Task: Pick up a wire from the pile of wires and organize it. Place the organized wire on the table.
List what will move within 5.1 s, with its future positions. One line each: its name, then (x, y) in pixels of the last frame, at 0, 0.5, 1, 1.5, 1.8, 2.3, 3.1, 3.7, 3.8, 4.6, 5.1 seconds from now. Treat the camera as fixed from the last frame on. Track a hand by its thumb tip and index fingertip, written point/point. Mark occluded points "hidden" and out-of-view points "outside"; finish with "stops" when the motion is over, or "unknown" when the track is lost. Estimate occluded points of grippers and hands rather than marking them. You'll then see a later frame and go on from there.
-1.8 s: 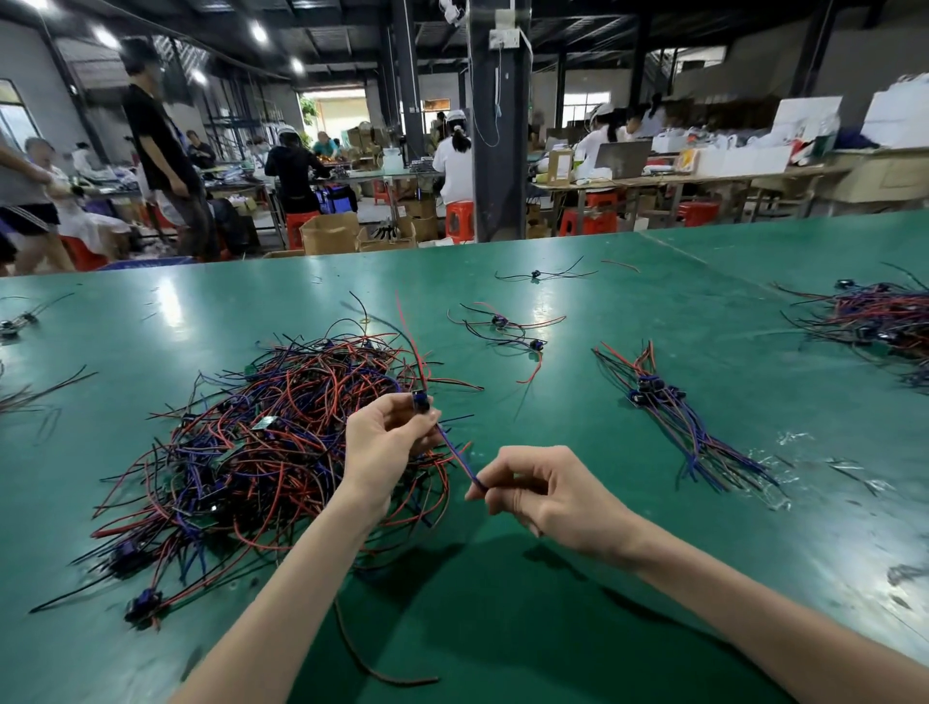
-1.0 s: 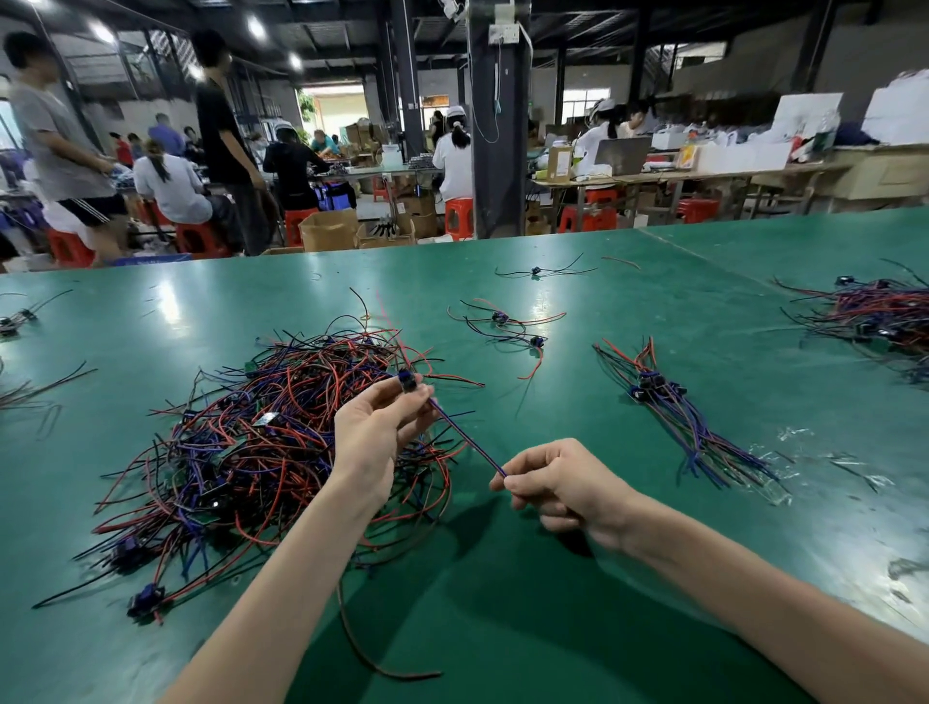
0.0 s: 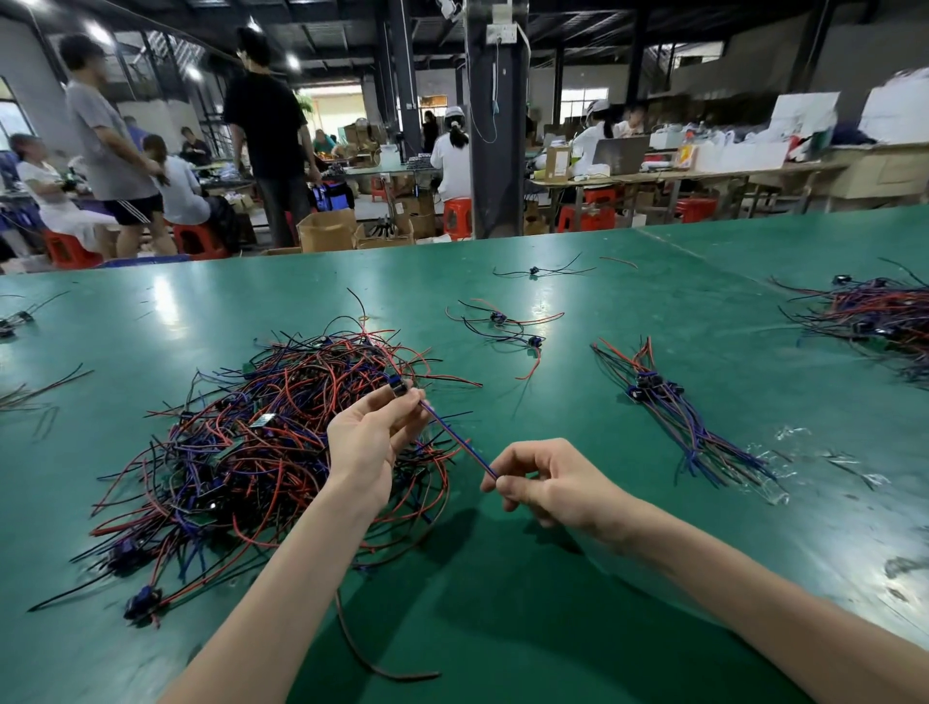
wire assembly with black connector: (398, 386) (405, 390) (436, 399) (479, 417) (515, 382) (637, 389) (645, 394) hidden hidden hidden hidden
left hand: (419, 396)/(411, 388) (424, 400)/(418, 391) (456, 413)/(450, 404) (498, 431)/(493, 421) (497, 435)/(499, 419) (495, 441)/(507, 439) (492, 448)/(506, 441) (491, 416)/(507, 410) (452, 373)/(469, 363) (333, 348)/(331, 349) (363, 244)/(366, 243)
right hand: (494, 482)/(488, 488) (489, 497)/(483, 502) (486, 469)/(482, 507) (496, 458)/(488, 482) (527, 424)/(523, 442) (646, 397)/(645, 412) (666, 409)/(666, 408) (659, 400)/(649, 396) (631, 411)/(624, 406) (582, 423)/(585, 425) (582, 424)/(585, 426)

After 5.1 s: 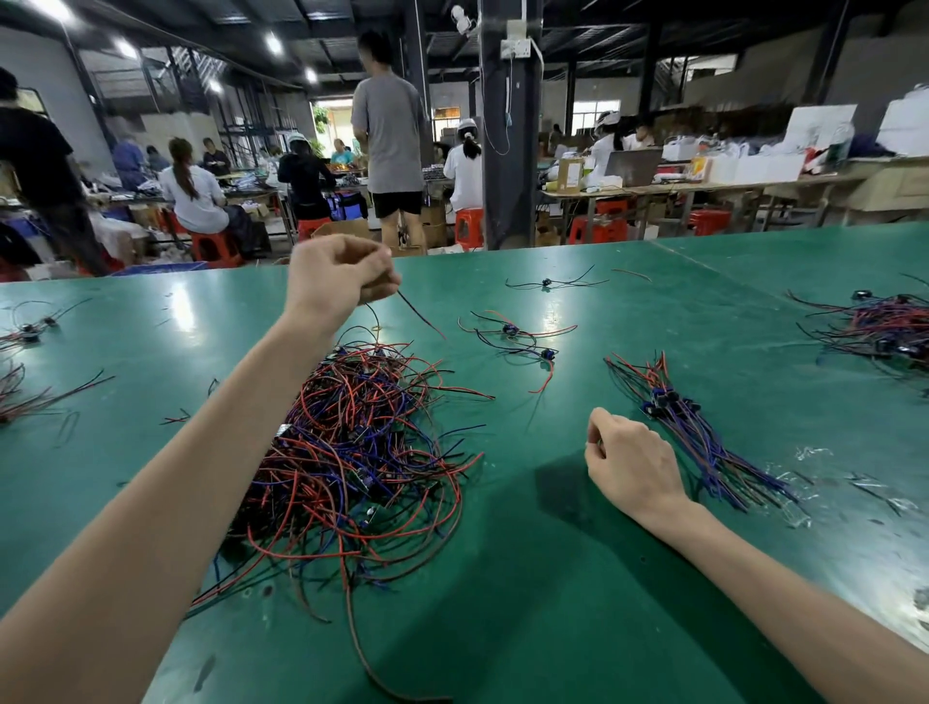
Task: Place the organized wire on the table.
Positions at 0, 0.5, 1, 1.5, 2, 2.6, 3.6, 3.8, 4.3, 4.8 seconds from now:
short loose red wire: (418, 312) (481, 416) stops
wire assembly with black connector: hidden hidden hidden (316, 351) (447, 310) (547, 404) (529, 486) (533, 493) (521, 513) (514, 515)
left hand: (382, 258)/(384, 257) (357, 349)/(357, 369) (333, 381)/(352, 371) (300, 354)/(310, 350) (398, 331)/(415, 313) (482, 461)/(504, 438) (525, 484)/(532, 494) (536, 487)/(540, 505) (533, 493)/(536, 501) (530, 493)/(532, 507)
right hand: (596, 440)/(600, 441) (595, 439)/(601, 442) (594, 439)/(601, 443) (595, 439)/(600, 442) (580, 434)/(587, 439) (562, 409)/(556, 405) (534, 456)/(533, 464) (527, 458)/(539, 471) (533, 441)/(534, 463) (563, 413)/(558, 433)

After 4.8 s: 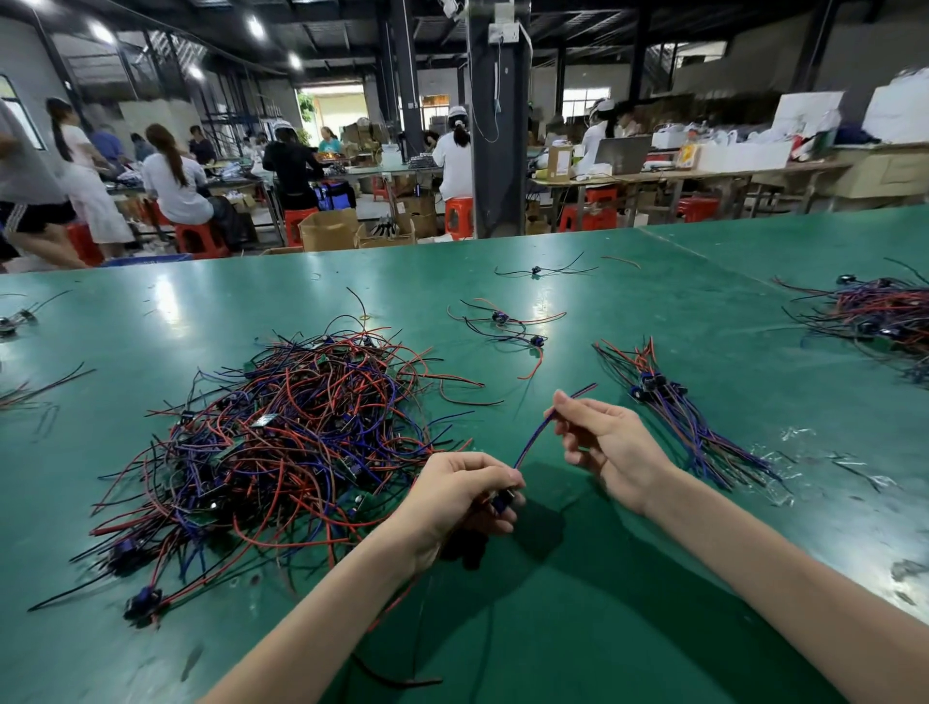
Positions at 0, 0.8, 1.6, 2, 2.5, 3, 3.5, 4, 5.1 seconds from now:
wire assembly with black connector: (502, 499) (482, 484) (488, 497) stops
left hand: (518, 477)/(520, 490) (497, 466)/(503, 480) (504, 483)/(509, 495) (500, 480)/(504, 492) stops
right hand: (550, 396)/(546, 417) (572, 380)/(577, 393) (568, 402)/(575, 417) (570, 403)/(573, 417) (570, 395)/(580, 399) (580, 390)/(587, 405) (580, 402)/(583, 413) (581, 397)/(584, 406) (570, 404)/(579, 417)

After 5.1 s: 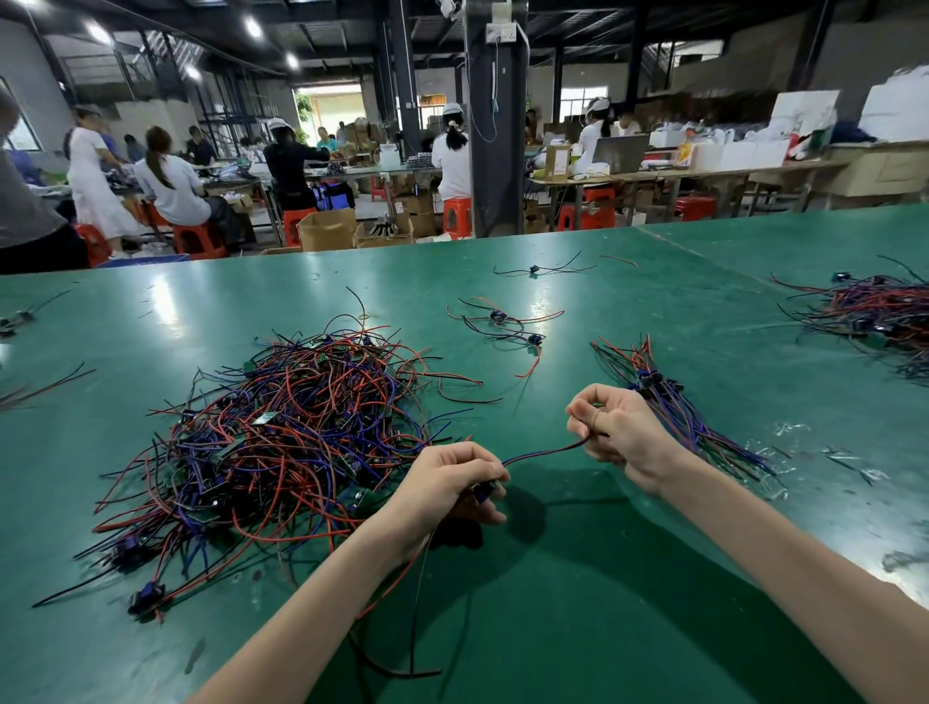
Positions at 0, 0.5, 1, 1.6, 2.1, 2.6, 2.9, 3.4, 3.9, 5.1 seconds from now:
wire assembly with black connector: (483, 491) (489, 502) (490, 506) (489, 500) (503, 495) (507, 490) (506, 495) (502, 495) (498, 488) (515, 523)
left hand: (496, 471)/(501, 483) (508, 486)/(508, 496) (510, 492)/(507, 500) (509, 484)/(507, 493) (531, 474)/(527, 481) (526, 466)/(520, 478) (526, 471)/(530, 486) (522, 473)/(524, 486) (520, 468)/(519, 481) (535, 503)/(528, 510)
right hand: (567, 402)/(576, 414) (579, 390)/(582, 400) (573, 392)/(578, 402) (580, 388)/(582, 392) (574, 395)/(578, 402) (548, 409)/(557, 421) (566, 388)/(575, 401) (567, 377)/(574, 391) (556, 396)/(569, 412) (571, 387)/(576, 397)

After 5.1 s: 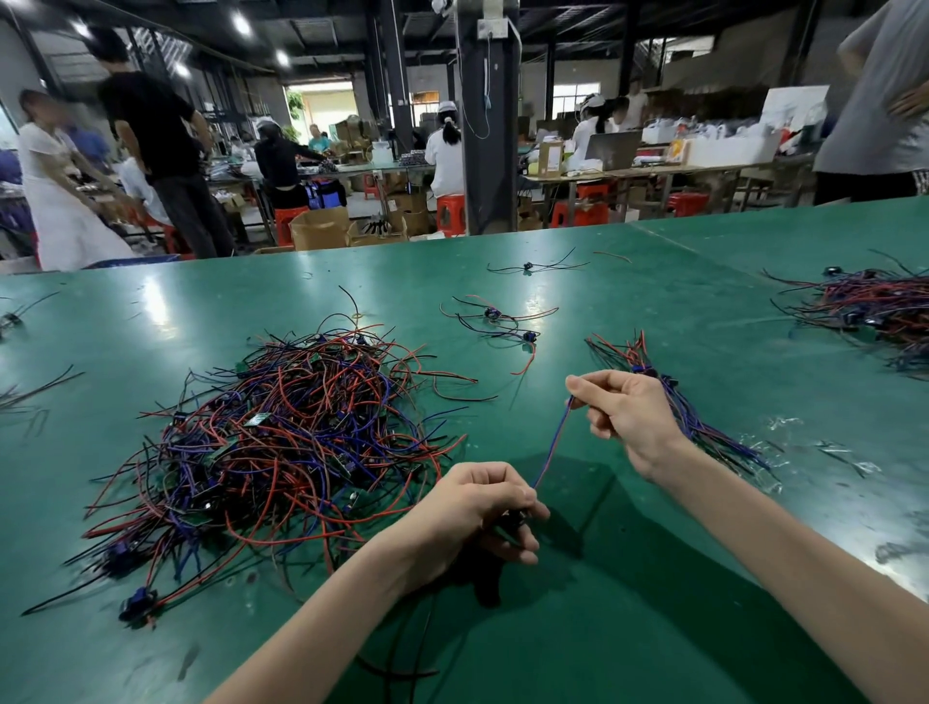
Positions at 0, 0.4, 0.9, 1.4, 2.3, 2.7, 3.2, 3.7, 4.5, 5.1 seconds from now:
wire assembly with black connector: (512, 518) (501, 496) (485, 446) (482, 437) (481, 422) (475, 421) (425, 388) (395, 377) stops
left hand: (533, 498)/(525, 505) (516, 473)/(515, 484) (487, 423)/(493, 428) (480, 420)/(479, 423) (493, 442)/(483, 427) (490, 444)/(481, 420) (440, 400)/(430, 386) (412, 386)/(401, 377) stops
right hand: (567, 382)/(572, 392) (583, 355)/(557, 386) (502, 448)/(491, 460) (481, 471)/(482, 474) (480, 465)/(484, 478) (481, 478)/(488, 482) (472, 497)/(482, 503) (476, 495)/(476, 496) (481, 509)/(463, 525) (477, 525)/(463, 529)

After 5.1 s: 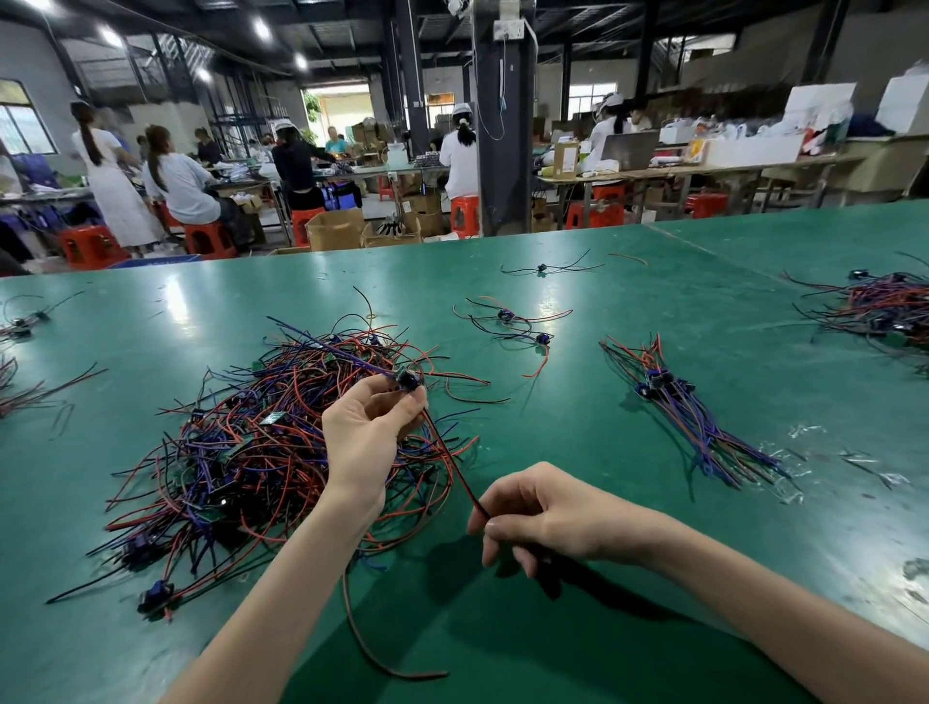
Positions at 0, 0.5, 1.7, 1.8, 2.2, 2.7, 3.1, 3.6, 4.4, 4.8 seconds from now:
wire assembly with black connector: (408, 380) (452, 413) (421, 381) (417, 378) (394, 372) (396, 372) (403, 371) (394, 375) (393, 374) (428, 383)
left hand: (422, 392)/(411, 381) (460, 426)/(447, 411) (434, 397)/(421, 391) (430, 396)/(417, 390) (410, 384)/(387, 368) (411, 387)/(386, 364) (417, 389)/(397, 364) (409, 391)/(386, 366) (407, 386)/(387, 363) (444, 401)/(423, 376)
right hand: (488, 529)/(474, 532) (480, 491)/(464, 495) (515, 503)/(498, 512) (517, 500)/(499, 509) (482, 503)/(467, 519) (495, 505)/(480, 520) (509, 503)/(492, 516) (488, 503)/(475, 515) (491, 502)/(471, 510) (493, 451)/(474, 505)

